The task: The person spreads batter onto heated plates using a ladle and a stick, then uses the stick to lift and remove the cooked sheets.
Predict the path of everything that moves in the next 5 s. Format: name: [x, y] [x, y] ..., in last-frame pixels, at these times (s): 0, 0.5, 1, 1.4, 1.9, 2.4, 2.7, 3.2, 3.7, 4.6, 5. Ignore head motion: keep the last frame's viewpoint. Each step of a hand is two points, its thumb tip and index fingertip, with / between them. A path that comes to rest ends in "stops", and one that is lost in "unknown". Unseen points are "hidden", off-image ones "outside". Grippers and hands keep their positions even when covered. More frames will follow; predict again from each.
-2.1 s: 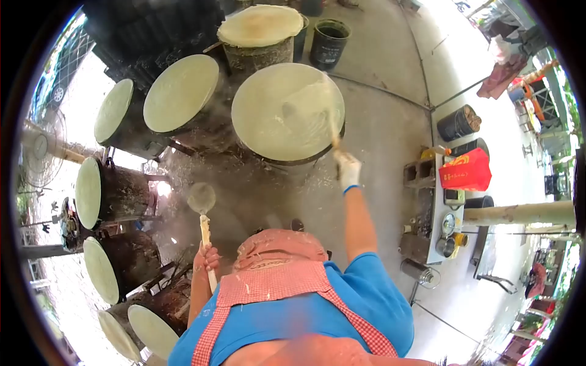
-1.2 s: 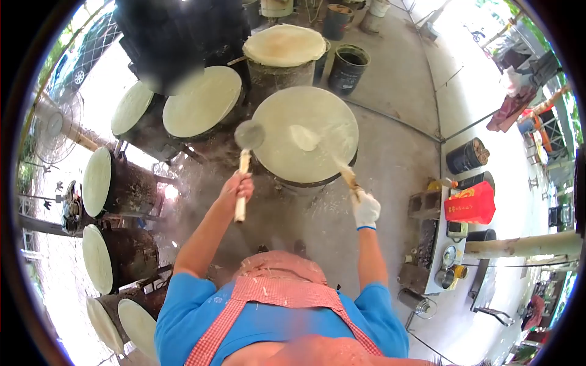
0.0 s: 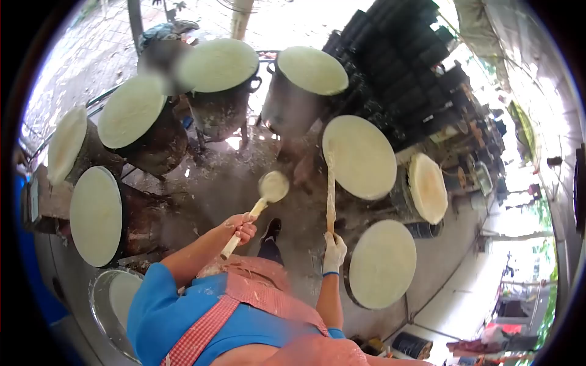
long-handled metal ladle: [256, 210] [241, 156] [249, 116] [245, 101] [249, 100] [245, 98] [250, 101] [276, 122] [288, 133] [155, 306] [174, 323]
long flat wooden stick: [331, 194] [346, 117] [293, 81] [325, 57] [283, 59] [373, 0] [401, 14] [475, 167] [456, 226] [142, 225] [138, 307]
round thin cooked sheet: [312, 70] [312, 70] [312, 70] [312, 70] [310, 70] [353, 39] [371, 60] [433, 154] [421, 192] hidden hidden
left hand: [253, 217]/[250, 218] [236, 162]/[245, 159] [243, 120]/[242, 119] [240, 106]/[241, 105] [247, 103]/[250, 107] [240, 102]/[240, 103] [243, 104]/[241, 105] [271, 126]/[269, 126] [283, 140]/[283, 140] [171, 313]/[162, 307] [176, 320]/[180, 321]
right hand: [330, 234]/[330, 234] [354, 145]/[358, 152] [316, 107]/[317, 108] [324, 71]/[325, 71] [318, 62]/[318, 61] [376, 24]/[378, 27] [402, 37]/[403, 41] [464, 166]/[463, 169] [435, 219]/[431, 224] [173, 206]/[174, 199] [137, 289]/[135, 280]

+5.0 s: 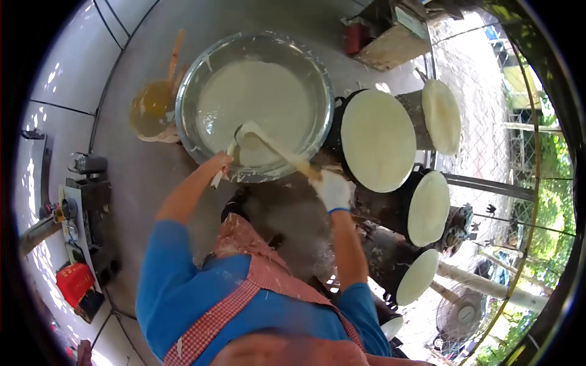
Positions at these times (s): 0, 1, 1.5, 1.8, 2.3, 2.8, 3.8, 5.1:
long-handled metal ladle: [231, 152] [253, 183] [380, 271] [397, 335] [394, 339] [409, 333] [403, 307] [407, 306]
long flat wooden stick: [286, 155] [317, 211] [364, 293] [363, 351] [371, 358] [386, 349] [388, 345] [386, 343]
left hand: [234, 157]/[231, 161] [246, 187]/[248, 181] [378, 269]/[376, 274] [395, 333]/[394, 334] [390, 335]/[396, 338] [406, 328]/[409, 329] [400, 300]/[408, 303] [399, 310]/[406, 303]
right hand: [310, 182]/[318, 182] [337, 248]/[336, 241] [350, 318]/[346, 314] [335, 365]/[331, 365] [358, 358]/[357, 358] [378, 350]/[374, 350] [373, 350]/[373, 348] [372, 355]/[372, 353]

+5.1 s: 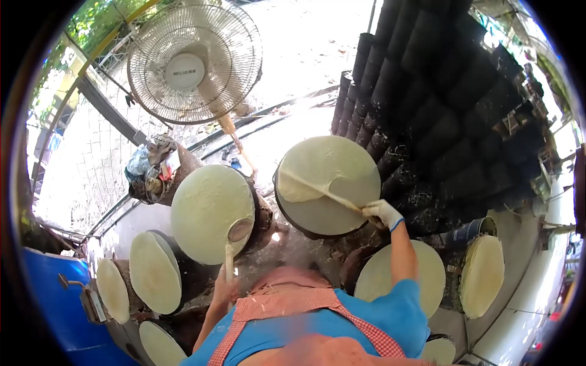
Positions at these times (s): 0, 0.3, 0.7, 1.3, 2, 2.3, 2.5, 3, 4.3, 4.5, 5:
long-handled metal ladle: [230, 253] [225, 260] [218, 268] [203, 277] [205, 288] [221, 284] [228, 278] [226, 274] [295, 220] [263, 239] [233, 288]
long flat wooden stick: [327, 193] [318, 192] [305, 194] [283, 234] [303, 237] [345, 222] [334, 244] [339, 212] [331, 236] [320, 244] [300, 261]
left hand: [237, 281]/[227, 261] [233, 285]/[223, 266] [226, 292]/[215, 273] [201, 298]/[201, 277] [198, 304]/[194, 310] [210, 298]/[203, 305] [215, 293]/[207, 300] [214, 293]/[209, 299] [298, 224]/[294, 222] [268, 248]/[267, 245] [235, 296]/[234, 299]
right hand: [361, 207]/[359, 205] [357, 205]/[354, 204] [352, 202]/[350, 202] [293, 274]/[300, 270] [304, 264]/[312, 260] [335, 254]/[339, 253] [329, 274]/[334, 269] [337, 228]/[341, 226] [335, 266]/[339, 265] [324, 281]/[331, 279] [305, 289]/[316, 281]

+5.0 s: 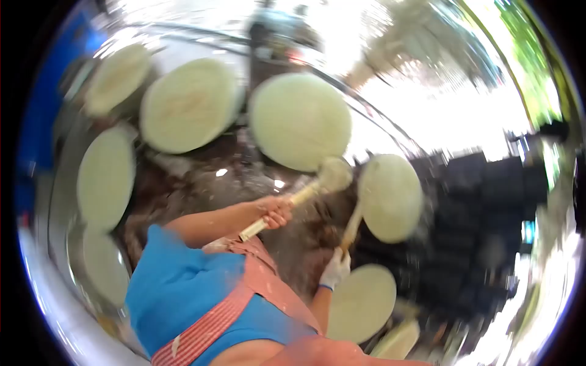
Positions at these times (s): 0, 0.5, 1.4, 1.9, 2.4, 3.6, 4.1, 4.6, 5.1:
long-handled metal ladle: [300, 196] [164, 244] [165, 266] [145, 270] [123, 255] [123, 294] hidden [77, 328] [112, 247]
long flat wooden stick: [353, 224] [233, 176] [156, 163] [83, 43] [149, 26] [104, 273] [51, 283] [89, 282] [165, 228]
round thin cooked sheet: [190, 105] [190, 105] [182, 104] [137, 55] [118, 77] stops
left hand: [292, 203]/[289, 205] [166, 250]/[165, 258] [166, 275]/[170, 282] [149, 277]/[150, 283] [128, 264]/[132, 271] [122, 291]/[125, 292] unknown
right hand: [339, 247]/[345, 248] [261, 214]/[271, 210] [193, 119]/[190, 114] [110, 26]/[118, 19] [142, 54]/[142, 56] [102, 260]/[101, 249] [62, 274]/[60, 264] [101, 276]/[105, 267] [200, 238]/[208, 231]

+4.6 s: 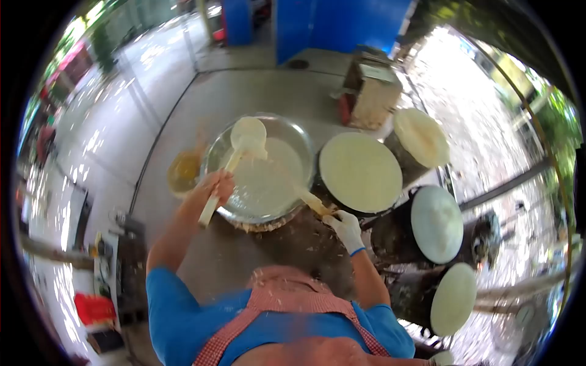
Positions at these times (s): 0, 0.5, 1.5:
long-handled metal ladle: [232, 165] [366, 230] [459, 189]
long flat wooden stick: [298, 189] [382, 267] [462, 240]
left hand: [227, 168]/[222, 175] [363, 225]/[362, 229] [447, 200]/[455, 188]
right hand: [325, 216]/[329, 216] [390, 298]/[390, 298] [451, 258]/[450, 259]

